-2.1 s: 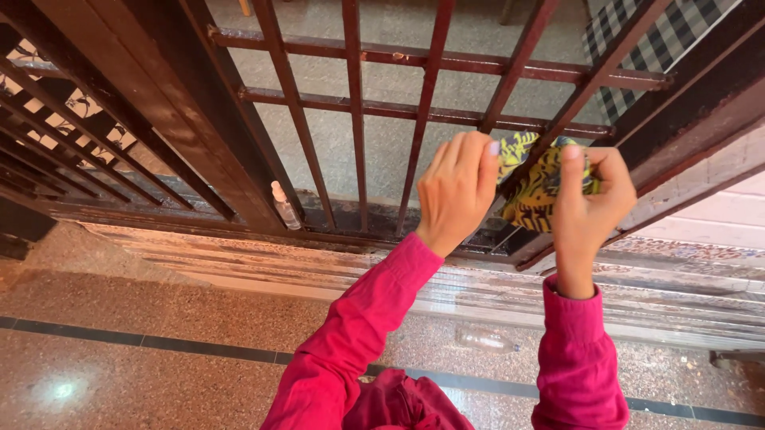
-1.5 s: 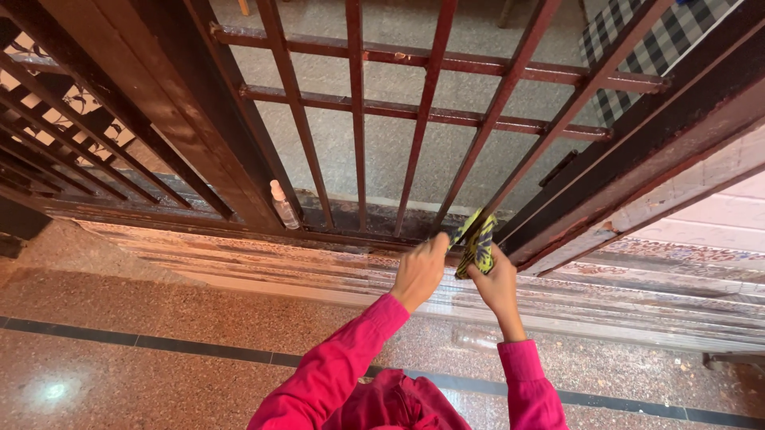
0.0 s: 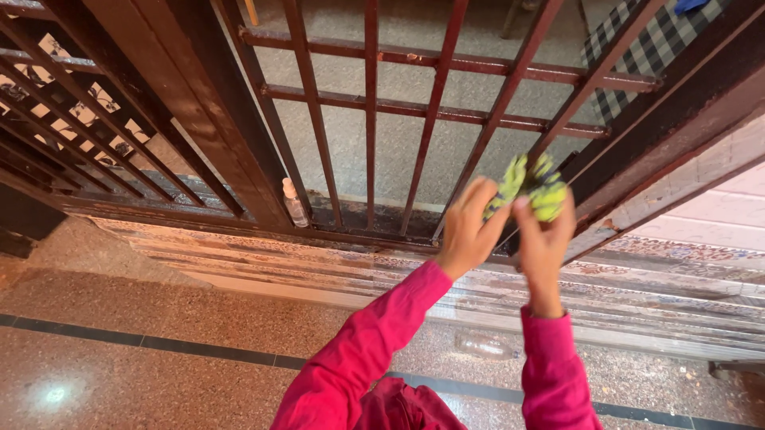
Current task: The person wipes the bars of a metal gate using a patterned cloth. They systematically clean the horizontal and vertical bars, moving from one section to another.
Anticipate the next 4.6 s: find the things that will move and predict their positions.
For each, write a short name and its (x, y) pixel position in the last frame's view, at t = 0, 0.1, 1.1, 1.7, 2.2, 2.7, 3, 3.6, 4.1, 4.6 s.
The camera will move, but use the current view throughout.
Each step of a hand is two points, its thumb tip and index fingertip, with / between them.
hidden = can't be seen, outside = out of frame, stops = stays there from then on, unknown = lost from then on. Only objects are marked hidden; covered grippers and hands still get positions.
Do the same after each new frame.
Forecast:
yellow and black patterned cloth: (532, 188) (546, 165) (529, 188) (496, 220) (478, 253) (479, 293) (470, 329) (581, 203) (560, 182) (507, 260)
left hand: (505, 205)/(496, 195) (522, 186)/(511, 172) (503, 205)/(504, 192) (474, 235)/(470, 242) (454, 271)/(451, 274) (458, 272)/(464, 270) (481, 296)/(482, 294) (448, 255)/(446, 241) (403, 195)/(389, 169) (391, 193)/(391, 188)
right hand: (519, 203)/(530, 191) (540, 180)/(552, 175) (518, 199)/(527, 195) (492, 216)/(500, 218) (492, 258)/(491, 251) (502, 287)/(482, 278) (496, 307)/(472, 300) (569, 200)/(583, 183) (590, 165)/(575, 153) (490, 253)/(500, 247)

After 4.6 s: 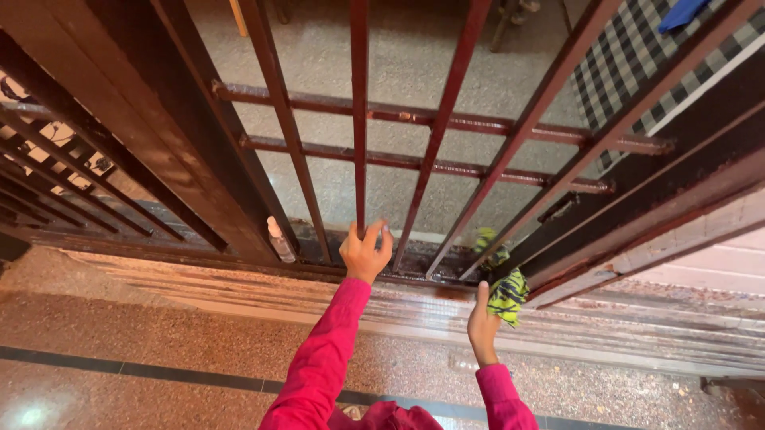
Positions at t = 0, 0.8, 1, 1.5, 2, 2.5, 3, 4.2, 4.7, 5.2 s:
yellow and black patterned cloth: (504, 289) (509, 237) (510, 269) (509, 217) (508, 233) (493, 222) (488, 275) (456, 260) (465, 273) (437, 312)
right hand: (486, 283)/(496, 275) (529, 236)/(532, 229) (491, 282)/(507, 268) (484, 219)/(507, 205) (473, 251)/(491, 236) (517, 197)/(512, 189) (445, 264)/(461, 262) (460, 253)/(462, 250) (454, 266)/(464, 265) (415, 303)/(439, 287)

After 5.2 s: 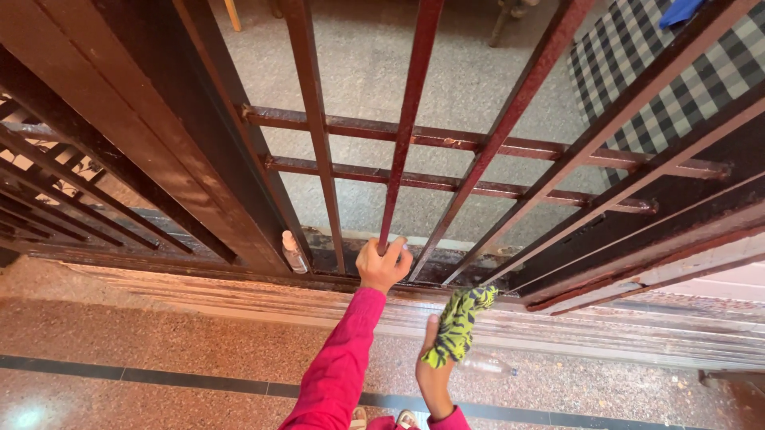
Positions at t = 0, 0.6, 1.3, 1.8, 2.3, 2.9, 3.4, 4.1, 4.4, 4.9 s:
yellow and black patterned cloth: (458, 322) (492, 222) (496, 238) (485, 248) (477, 251) (461, 289) (462, 259) (453, 272) (456, 283) (417, 196)
right hand: (436, 313)/(459, 296) (506, 200)/(502, 194) (454, 241)/(485, 227) (467, 258)/(494, 247) (467, 251)/(485, 232) (428, 282)/(446, 275) (456, 248)/(456, 243) (433, 275)/(447, 266) (440, 294)/(448, 290) (423, 208)/(425, 202)

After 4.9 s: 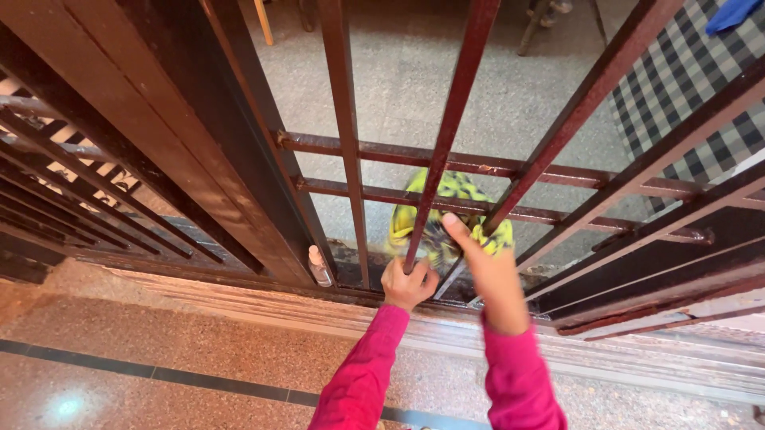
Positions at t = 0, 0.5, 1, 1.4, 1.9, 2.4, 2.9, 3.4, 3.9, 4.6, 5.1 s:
yellow and black patterned cloth: (445, 215) (480, 266) (474, 234) (472, 277) (464, 246) (454, 299) (453, 268) (454, 320) (466, 346) (442, 376) (361, 279)
left hand: (427, 264)/(430, 259) (428, 267)/(429, 260) (429, 267)/(432, 260) (431, 274)/(432, 262) (432, 267)/(429, 265) (429, 269)/(432, 260) (430, 272)/(427, 268) (424, 262)/(431, 261) (426, 265)/(432, 263) (405, 360)/(427, 352) (372, 299)/(379, 276)
right hand: (452, 227)/(453, 220) (443, 260)/(471, 244) (474, 216)/(474, 208) (428, 281)/(440, 274) (459, 238)/(463, 224) (414, 291)/(428, 287) (443, 255)/(445, 256) (436, 318)/(438, 310) (478, 348)/(476, 332) (444, 352)/(441, 353) (521, 285)/(560, 260)

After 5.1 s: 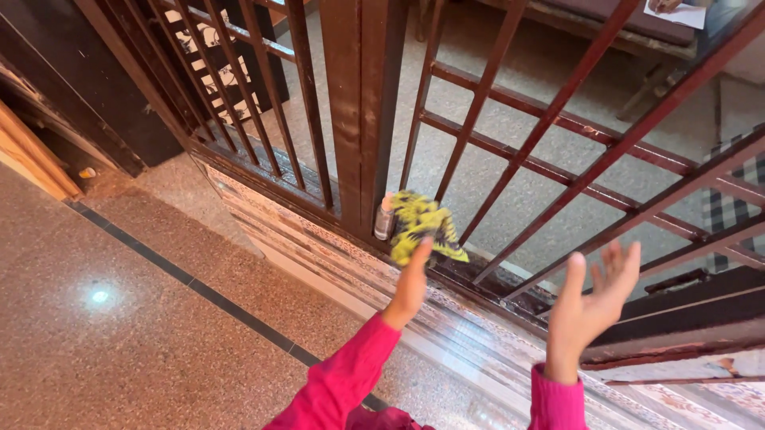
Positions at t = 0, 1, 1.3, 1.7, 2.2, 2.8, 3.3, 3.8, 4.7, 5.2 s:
yellow and black patterned cloth: (421, 227) (431, 252) (510, 206) (510, 193) (507, 193) (470, 242) (468, 240) (454, 184) (427, 233) (416, 242)
left hand: (426, 245)/(436, 231) (426, 242)/(439, 231) (519, 261)/(508, 224) (519, 204)/(523, 200) (518, 199)/(516, 195) (475, 246)/(477, 244) (454, 249)/(455, 260) (466, 201)/(463, 194) (443, 235)/(444, 237) (431, 250)/(435, 248)
right hand: (575, 259)/(620, 247) (589, 226)/(593, 230) (589, 229)/(597, 230) (592, 229)/(599, 234) (593, 230)/(599, 235) (589, 230)/(593, 235) (588, 228)/(593, 234) (591, 228)/(597, 235) (602, 232)/(605, 241) (594, 233)/(599, 242)

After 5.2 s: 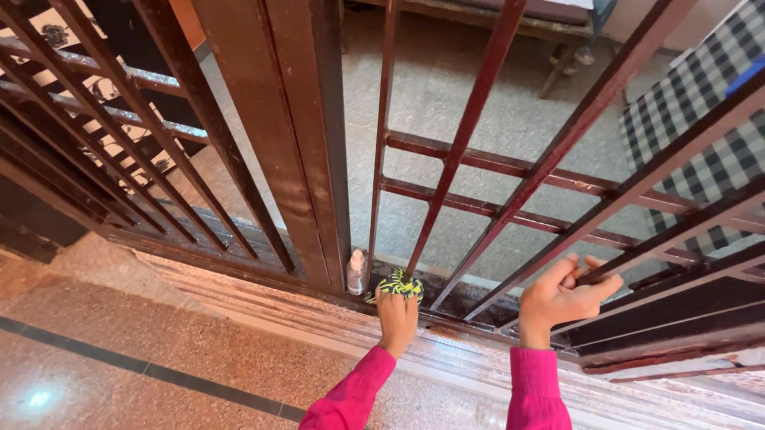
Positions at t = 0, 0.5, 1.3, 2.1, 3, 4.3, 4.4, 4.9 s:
yellow and black patterned cloth: (397, 288) (427, 221) (404, 279) (386, 301) (400, 214) (454, 221) (450, 214) (464, 212)
left hand: (415, 292)/(417, 289) (442, 232)/(447, 229) (421, 287)/(414, 268) (350, 301)/(375, 269) (463, 225)/(428, 191) (520, 248)/(494, 202) (527, 235)/(497, 200) (516, 227)/(496, 221)

